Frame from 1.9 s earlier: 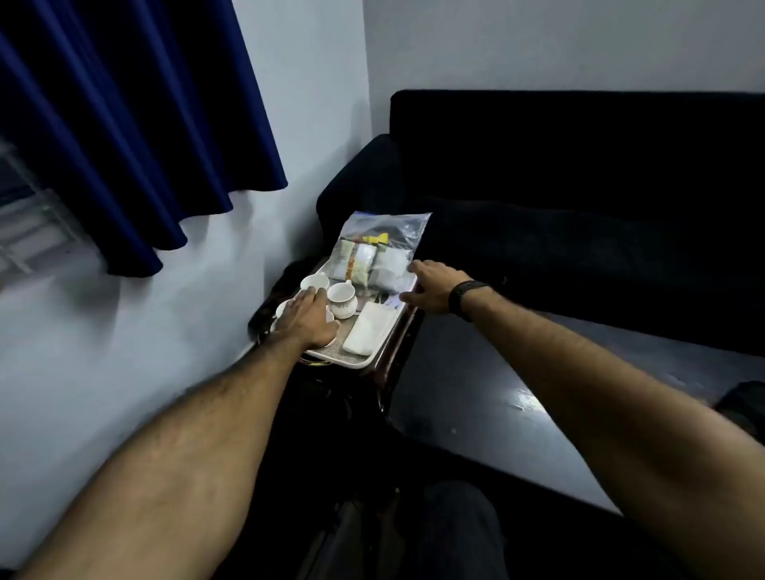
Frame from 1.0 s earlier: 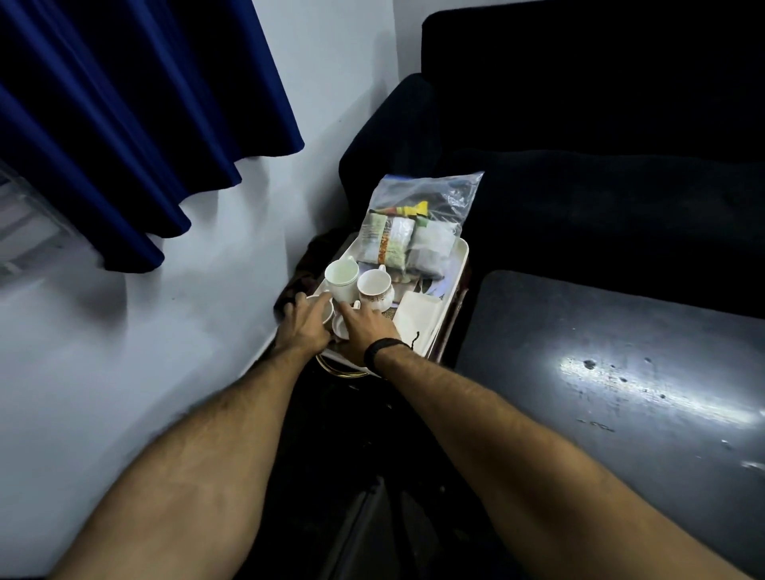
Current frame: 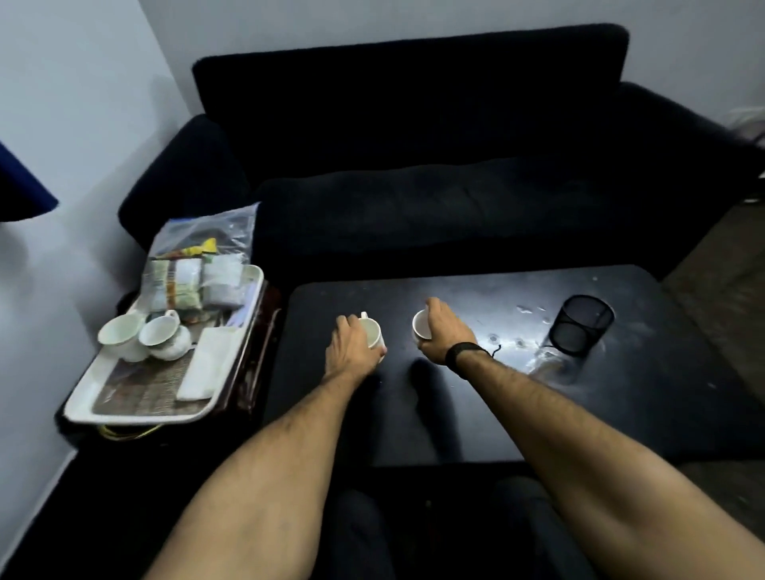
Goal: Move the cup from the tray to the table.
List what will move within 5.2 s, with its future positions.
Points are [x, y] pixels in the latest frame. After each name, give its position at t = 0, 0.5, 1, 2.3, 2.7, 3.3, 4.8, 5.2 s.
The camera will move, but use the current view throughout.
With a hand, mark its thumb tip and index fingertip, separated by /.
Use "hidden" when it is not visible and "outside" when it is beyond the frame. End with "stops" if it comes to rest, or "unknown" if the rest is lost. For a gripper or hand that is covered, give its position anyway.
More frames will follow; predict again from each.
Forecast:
plain white mug: [369, 332] [401, 344] stops
patterned white cup: [423, 326] [438, 342] [438, 340] [444, 346] stops
plain white mug: [124, 337] [124, 337] [124, 337] [132, 328] [127, 330] [281, 267] [402, 306] [397, 309]
patterned white cup: [165, 337] [165, 337] [165, 337] [153, 332] [157, 333] [343, 255] [432, 307] [434, 307]
left hand: [383, 346]/[358, 329] [417, 362]/[391, 339] [407, 370]/[377, 328] [145, 346]/[116, 310] [137, 349]/[113, 320] [287, 281]/[267, 253] [412, 320]/[396, 291] [391, 294]/[367, 266]
right hand: [416, 336]/[429, 311] [428, 348]/[442, 323] [428, 349]/[442, 308] [157, 343]/[152, 317] [159, 348]/[155, 317] [332, 260]/[342, 237] [428, 312]/[425, 294] [404, 297]/[404, 264]

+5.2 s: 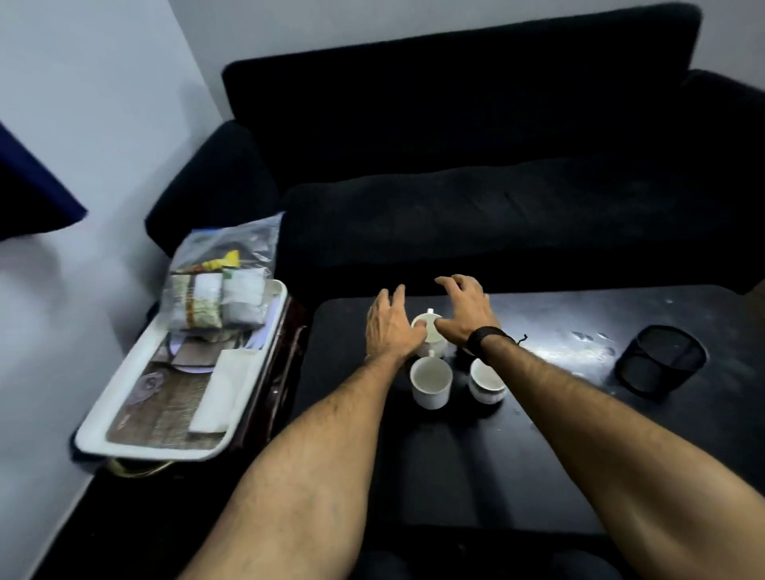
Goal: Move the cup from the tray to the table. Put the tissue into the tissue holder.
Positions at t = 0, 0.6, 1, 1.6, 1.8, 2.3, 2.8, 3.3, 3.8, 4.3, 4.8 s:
folded white tissue: [225, 390] [225, 390] [226, 382] [263, 305] [307, 300] [512, 303] [734, 322] [671, 347] [663, 338] [675, 339] [675, 339]
left hand: [423, 318]/[397, 285] [233, 380]/[212, 359] [236, 396]/[218, 402] [278, 332]/[274, 329] [306, 307]/[303, 312] [471, 317]/[467, 302] [576, 365]/[567, 344] [582, 386]/[574, 351] [577, 383]/[568, 344] [508, 353]/[484, 310] [290, 368]/[254, 326]
right hand: [439, 322]/[439, 283] [297, 377]/[298, 340] [284, 391]/[284, 351] [262, 331]/[278, 333] [338, 320]/[334, 309] [543, 318]/[546, 301] outside [711, 328]/[689, 321] [690, 324]/[703, 285] [537, 307]/[561, 262] [332, 335]/[350, 285]

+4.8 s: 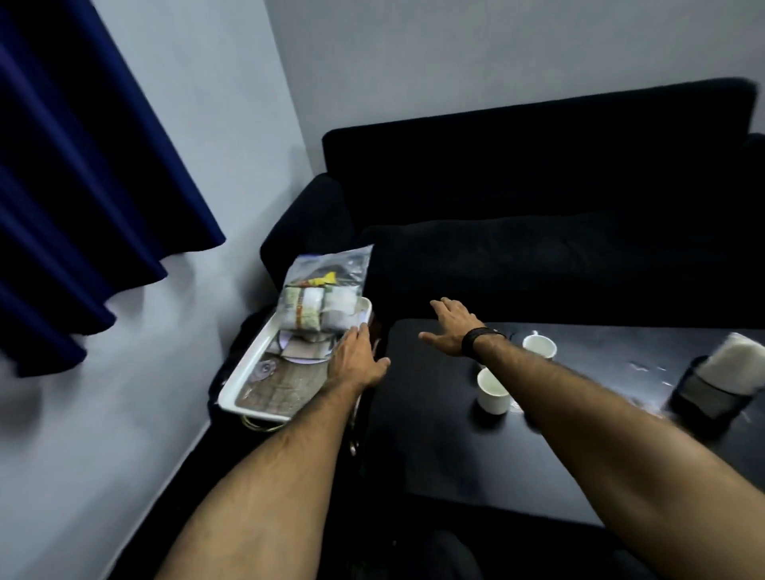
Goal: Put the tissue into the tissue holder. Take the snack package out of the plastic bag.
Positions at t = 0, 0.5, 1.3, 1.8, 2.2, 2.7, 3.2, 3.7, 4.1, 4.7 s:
clear zip plastic bag: [324, 287] [324, 287] [329, 296] [356, 275] [410, 303] [409, 361] [424, 370] [437, 387] [438, 391] [437, 396]
bunch of snack packets: [319, 305] [319, 305] [317, 313] [350, 300] [407, 329] [416, 383] [430, 396] [442, 408] [443, 417] [442, 422]
left hand: [388, 356]/[361, 323] [333, 356]/[309, 341] [343, 365]/[317, 350] [343, 363]/[317, 350] [390, 316]/[370, 316] [442, 333]/[369, 321] [412, 367]/[401, 345] [435, 357]/[432, 352] [440, 352]/[441, 357] [434, 356]/[438, 368]
right hand: [420, 334]/[434, 299] [358, 335]/[370, 311] [318, 302]/[341, 302] [374, 276]/[370, 275] [420, 332]/[419, 325] [426, 412]/[416, 409] [472, 360]/[458, 363] [451, 362]/[449, 354] [443, 357]/[444, 349] [441, 365]/[443, 365]

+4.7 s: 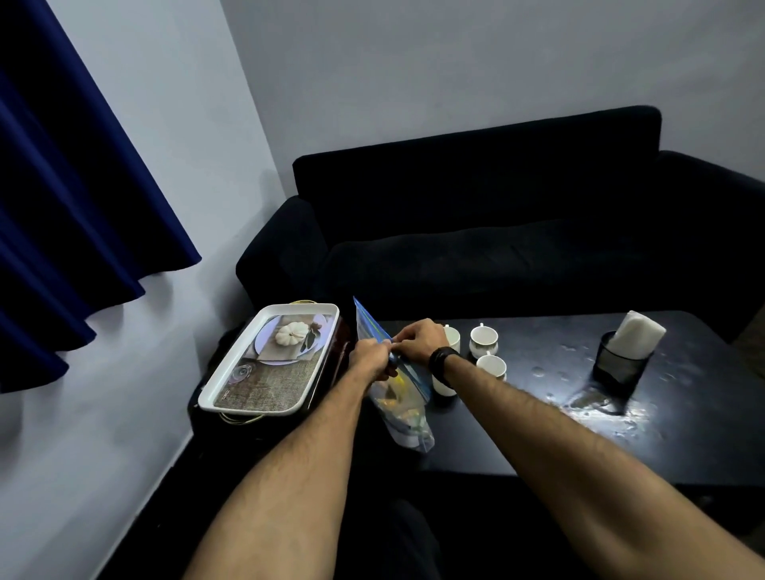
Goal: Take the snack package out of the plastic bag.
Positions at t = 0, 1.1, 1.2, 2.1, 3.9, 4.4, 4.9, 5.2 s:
clear zip plastic bag: [397, 383] [391, 377] [390, 370] [392, 375] [404, 381] [410, 378] [413, 369] [410, 367]
bunch of snack packets: [402, 404] [395, 395] [394, 392] [396, 405] [393, 391] [386, 382] [379, 372] [376, 365]
left hand: [387, 342]/[391, 352] [354, 337]/[356, 351] [338, 342]/[342, 352] [346, 371]/[339, 367] [389, 404]/[393, 399] [372, 385]/[393, 402] [355, 366]/[365, 378] [354, 358]/[356, 367]
right hand: [392, 348]/[394, 348] [396, 323]/[392, 323] [417, 312]/[416, 309] [435, 335]/[433, 318] [377, 368]/[398, 367] unknown

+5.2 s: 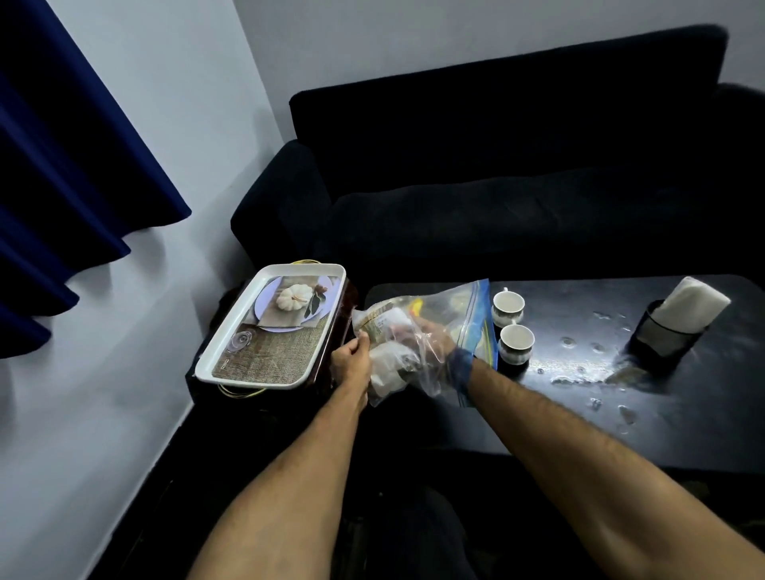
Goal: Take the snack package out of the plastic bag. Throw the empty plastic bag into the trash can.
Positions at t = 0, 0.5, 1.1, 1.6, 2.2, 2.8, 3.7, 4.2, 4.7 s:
clear zip plastic bag: [428, 340] [412, 323] [331, 324] [282, 315] [300, 312] [315, 315] [380, 275] [431, 288] [456, 271]
bunch of snack packets: [392, 343] [395, 323] [428, 299] [394, 339] [395, 354] [411, 348] [413, 358] stops
left hand: [364, 330]/[366, 338] [326, 318]/[334, 328] [231, 323]/[249, 330] [246, 346]/[248, 352] [359, 351]/[356, 354] [374, 351]/[373, 352] [334, 323]/[331, 321] [457, 330]/[413, 269] [471, 302]/[459, 286]
right hand: [411, 318]/[394, 332] [418, 310]/[412, 316] [436, 300]/[436, 295] [395, 337]/[402, 331] [399, 356]/[399, 354] [384, 380]/[396, 343] [398, 271]/[420, 285] [445, 291]/[441, 290] [471, 281]/[496, 241]

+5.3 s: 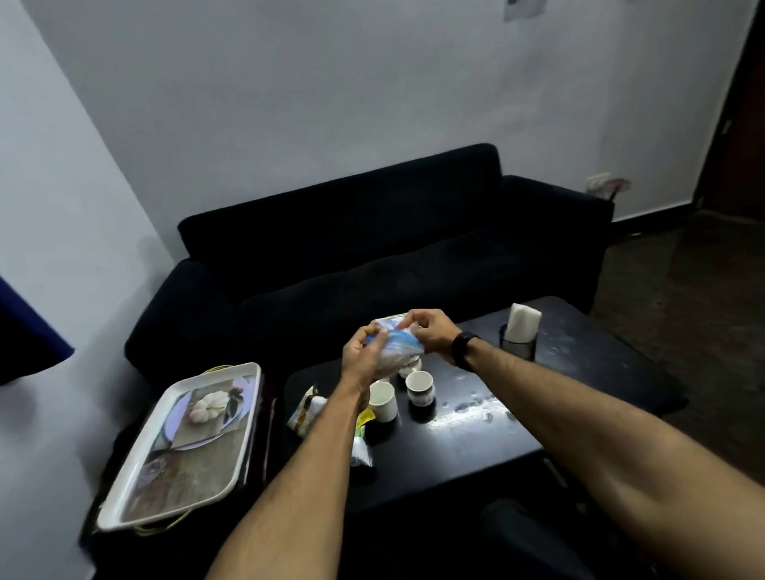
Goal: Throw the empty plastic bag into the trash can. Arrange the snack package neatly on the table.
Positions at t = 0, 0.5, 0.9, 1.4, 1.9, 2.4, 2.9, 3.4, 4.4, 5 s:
clear zip plastic bag: [394, 343] [497, 325] [672, 378] [712, 509] hidden hidden hidden hidden hidden hidden
left hand: [387, 330]/[389, 333] [496, 329]/[468, 314] [624, 391]/[602, 375] [671, 490]/[654, 469] [639, 509]/[625, 490] [656, 473]/[640, 450] [566, 406]/[548, 382] [394, 413]/[375, 394] [328, 436]/[298, 416] [335, 418]/[300, 401]
right hand: [410, 339]/[401, 331] [500, 342]/[498, 307] [680, 383]/[681, 369] [717, 508]/[718, 493] [677, 560]/[672, 526] [691, 480]/[695, 457] [613, 382]/[622, 355] [428, 385]/[428, 351] [348, 466]/[345, 431] [322, 466]/[334, 411]

